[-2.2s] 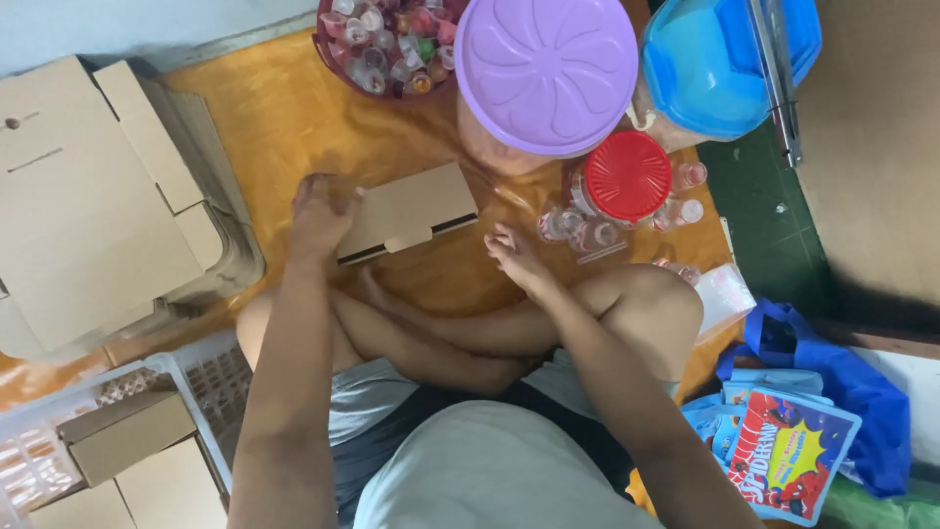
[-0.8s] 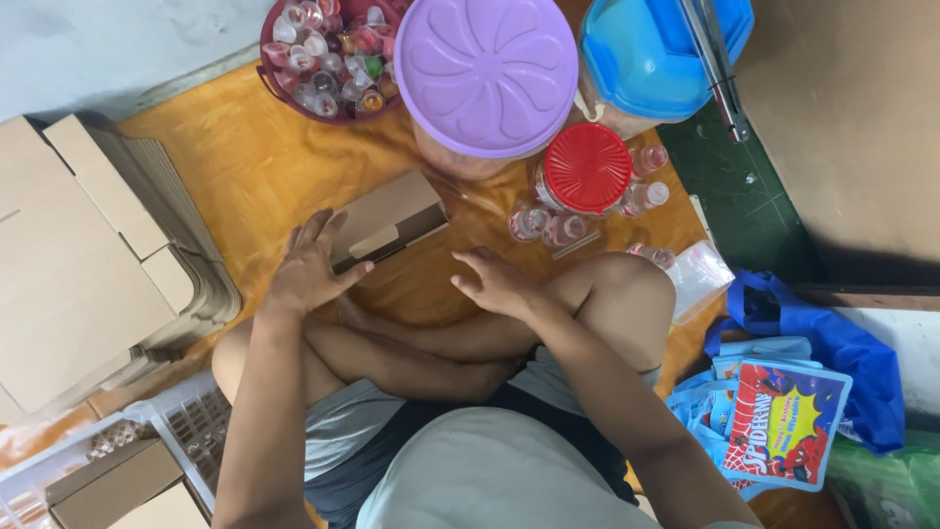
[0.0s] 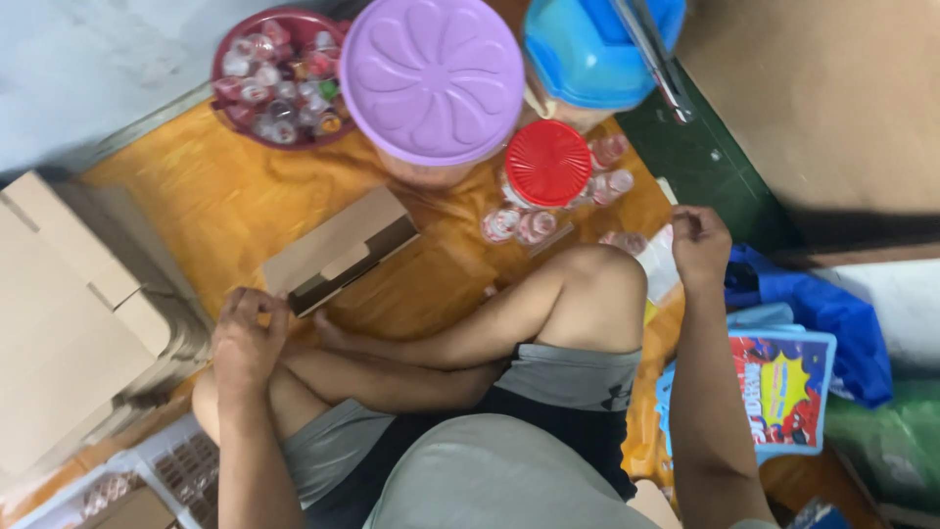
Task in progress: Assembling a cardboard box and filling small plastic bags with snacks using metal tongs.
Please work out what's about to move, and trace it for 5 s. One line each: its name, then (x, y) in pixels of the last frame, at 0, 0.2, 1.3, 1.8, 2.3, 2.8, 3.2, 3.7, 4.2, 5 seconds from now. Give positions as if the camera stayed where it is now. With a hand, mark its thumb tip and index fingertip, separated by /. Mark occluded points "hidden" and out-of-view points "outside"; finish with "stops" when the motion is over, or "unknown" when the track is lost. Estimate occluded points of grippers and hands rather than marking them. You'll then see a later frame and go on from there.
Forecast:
small clear zip bag: hidden (659, 258) (654, 257) (659, 257) (725, 224) (462, 338) (456, 363) (439, 298) (410, 304) (398, 303)
left hand: (281, 301)/(270, 314) (268, 296)/(258, 315) (264, 301)/(253, 317) (267, 304)/(257, 319) (306, 313)/(305, 300) (457, 343)/(446, 355) (437, 348)/(437, 365) (388, 305)/(385, 296) (439, 322)/(432, 327) (434, 324)/(427, 328)
right hand: (677, 216)/(674, 215) (691, 252)/(692, 247) (665, 263)/(672, 258) (677, 262)/(676, 256) (747, 241)/(756, 239) (477, 328)/(476, 316) (486, 326)/(481, 324) (484, 296)/(482, 291) (444, 326)/(438, 323) (441, 329)/(436, 320)

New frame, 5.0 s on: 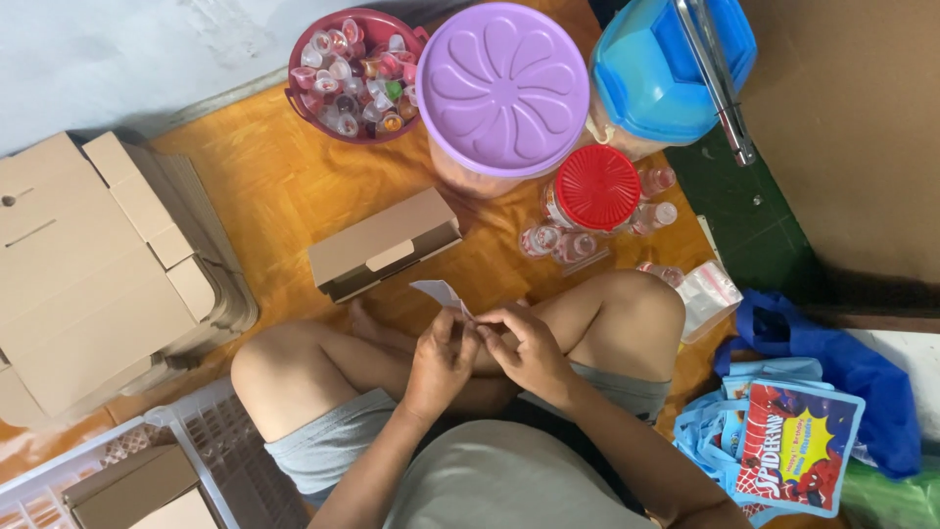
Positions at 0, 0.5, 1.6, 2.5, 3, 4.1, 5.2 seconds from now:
small clear zip bag: (444, 298) (447, 302) (457, 299) (462, 321) (465, 322) (465, 314) (473, 312)
round purple lid: (502, 91) (502, 91) (502, 91) (502, 91) (498, 84) (397, 37) (398, 59)
metal tongs: (714, 76) (714, 76) (714, 76) (714, 76) (714, 76) (714, 76) (703, 18)
left hand: (475, 324)/(468, 326) (473, 320)/(474, 328) (472, 311)/(456, 296) (455, 314)/(455, 305) (454, 310)/(456, 301) (455, 301)/(455, 295) (463, 299)/(461, 296)
right hand: (481, 330)/(477, 320) (480, 333)/(483, 325) (483, 324)/(484, 316) (476, 304)/(473, 286) (515, 170)/(511, 153) (431, 99)/(427, 96) (707, 92)/(734, 75)

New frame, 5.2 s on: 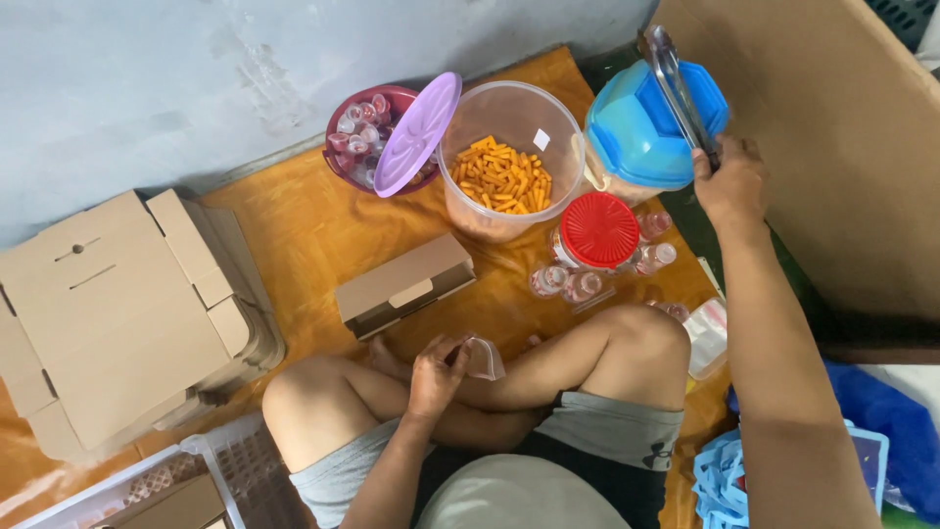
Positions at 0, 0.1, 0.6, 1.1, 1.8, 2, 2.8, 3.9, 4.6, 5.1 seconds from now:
small clear zip bag: (482, 359) (483, 357) (482, 361) (482, 359) (484, 361) (484, 361) (473, 328) (449, 263) (461, 248) (431, 257)
metal tongs: (680, 97) (677, 96) (614, 113) (552, 186) (522, 196) (520, 201) (532, 203) (555, 188) (548, 250) (543, 194)
left hand: (472, 346)/(471, 343) (472, 346)/(470, 343) (471, 349)/(471, 344) (470, 349)/(470, 342) (472, 350)/(475, 341) (473, 349)/(473, 341) (455, 319)/(453, 313) (426, 253)/(420, 253) (439, 223)/(432, 226) (405, 246)/(399, 247)
right hand: (693, 157)/(717, 142) (695, 154)/(712, 149) (658, 162)/(673, 134) (614, 181)/(600, 163) (564, 201)/(563, 186) (560, 206)/(559, 192) (576, 211)/(580, 200) (610, 204)/(608, 190) (621, 278)/(620, 242) (590, 212)/(593, 194)

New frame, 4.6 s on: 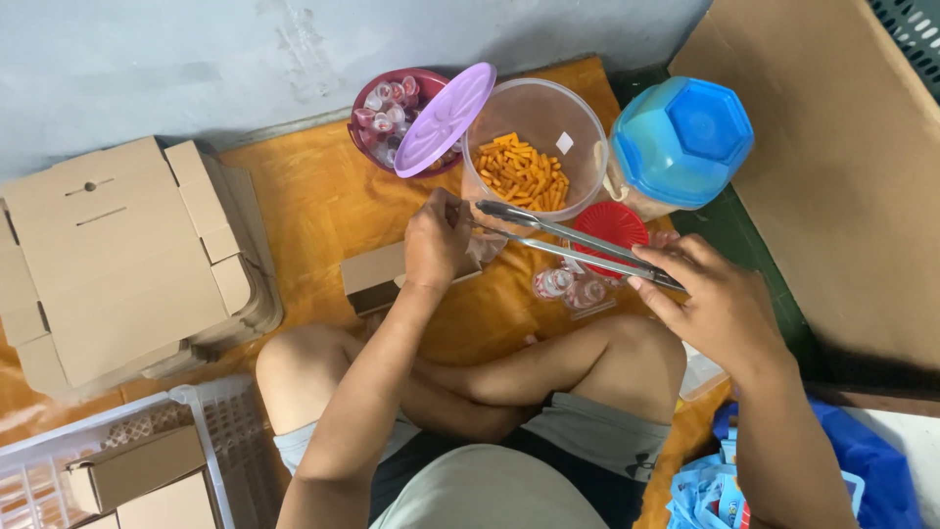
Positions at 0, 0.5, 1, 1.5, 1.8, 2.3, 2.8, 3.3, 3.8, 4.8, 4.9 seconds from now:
small clear zip bag: (482, 240) (452, 245) (451, 244) (453, 242) (466, 231) (500, 217) (503, 213) (474, 202) (454, 236) (456, 244) (457, 244)
metal tongs: (580, 245) (571, 195) (530, 194) (543, 186) (584, 178) (573, 222) (585, 231) (614, 197) (552, 186) (527, 190) (528, 192)
left hand: (464, 212)/(456, 214) (428, 230)/(421, 230) (424, 232)/(421, 234) (428, 227)/(424, 228) (445, 212)/(439, 212) (480, 189)/(472, 192) (484, 183)/(476, 183) (454, 197)/(452, 196) (432, 226)/(427, 222) (432, 236)/(429, 233) (434, 235)/(429, 232)
right hand: (641, 285)/(644, 249) (611, 220)/(615, 203) (561, 208)/(565, 193) (584, 209)/(588, 196) (627, 215)/(630, 200) (620, 270)/(621, 247) (635, 278)/(636, 252) (650, 253)/(659, 230) (586, 198)/(594, 190) (559, 200)/(565, 190) (557, 203)/(564, 191)

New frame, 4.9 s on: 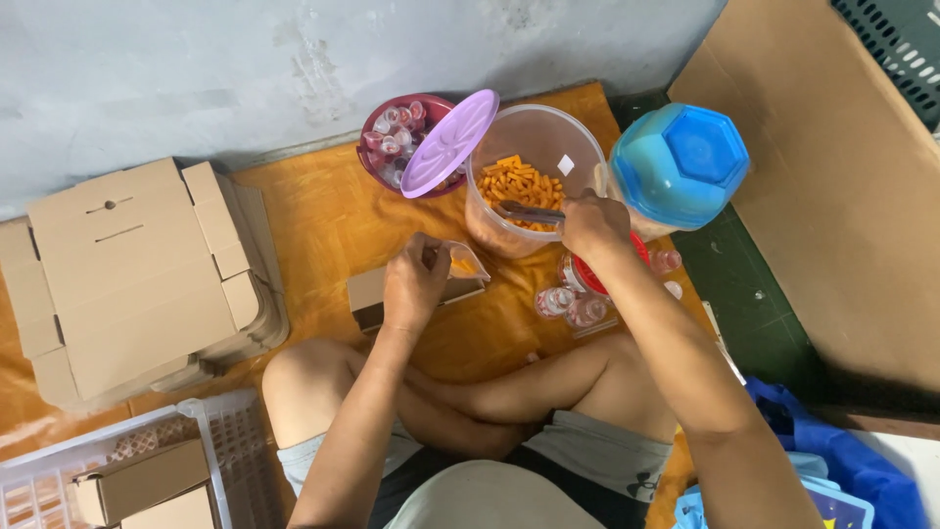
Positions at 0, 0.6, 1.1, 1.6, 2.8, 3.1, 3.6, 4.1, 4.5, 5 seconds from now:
small clear zip bag: (464, 263) (471, 254) (511, 215) (540, 197) (515, 174) (508, 176) (505, 178) (521, 180) (530, 178) (509, 177)
metal tongs: (533, 213) (564, 204) (615, 196) (623, 216) (545, 202) (547, 201) (561, 191) (637, 208) (627, 222) (595, 203)
left hand: (442, 254)/(438, 251) (450, 243)/(446, 243) (487, 199)/(480, 200) (525, 166)/(514, 170) (486, 158)/(481, 159) (475, 159)/(472, 160) (473, 159)/(470, 161) (500, 161)/(490, 164) (511, 159)/(503, 161) (484, 167)/(479, 169)
right hand: (562, 224)/(569, 213) (600, 227)/(604, 220) (663, 249)/(667, 232) (663, 271)/(673, 250) (585, 221)/(581, 198) (573, 213)/(571, 195) (595, 216)/(597, 200) (676, 265)/(686, 239) (675, 281)/(681, 251) (628, 242)/(638, 223)

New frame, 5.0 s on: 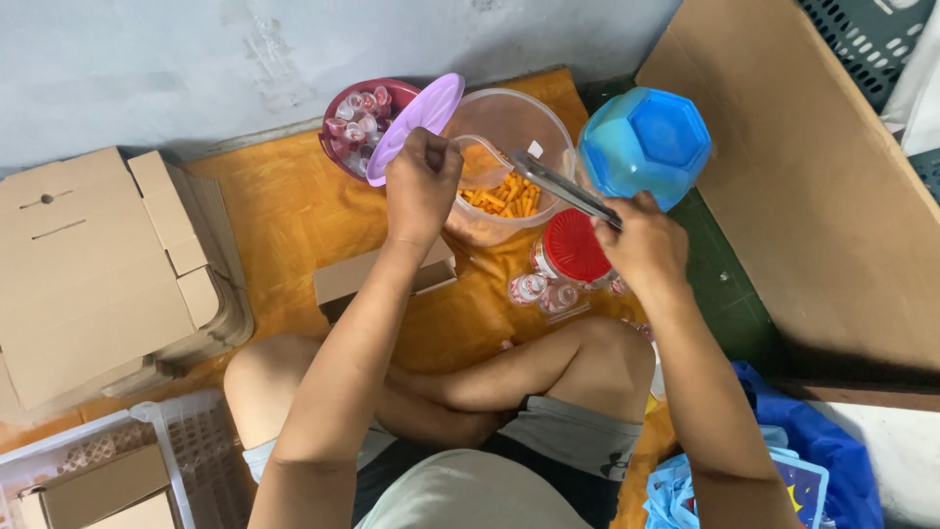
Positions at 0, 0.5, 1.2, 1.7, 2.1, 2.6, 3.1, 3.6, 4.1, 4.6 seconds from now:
small clear zip bag: (480, 163) (466, 160) (475, 160) (504, 160) (509, 148) (512, 145) (514, 124) (490, 112) (432, 142) (449, 153)
metal tongs: (567, 190) (516, 186) (581, 157) (599, 189) (601, 193) (698, 132) (704, 147) (581, 169) (523, 168) (516, 168)
left hand: (454, 153)/(450, 155) (429, 146)/(429, 148) (446, 142)/(439, 146) (481, 132)/(476, 131) (490, 133)/(482, 130) (482, 127)/(477, 125) (499, 106)/(491, 116) (455, 108)/(446, 114) (396, 131)/(396, 136) (412, 141)/(412, 145)
right hand: (599, 227)/(609, 209) (538, 198)/(542, 188) (618, 205)/(623, 189) (641, 244)/(650, 219) (652, 238)/(659, 213) (712, 205)/(702, 201) (713, 203)/(704, 196) (615, 206)/(625, 185) (562, 188)/(558, 168) (550, 172)/(545, 161)

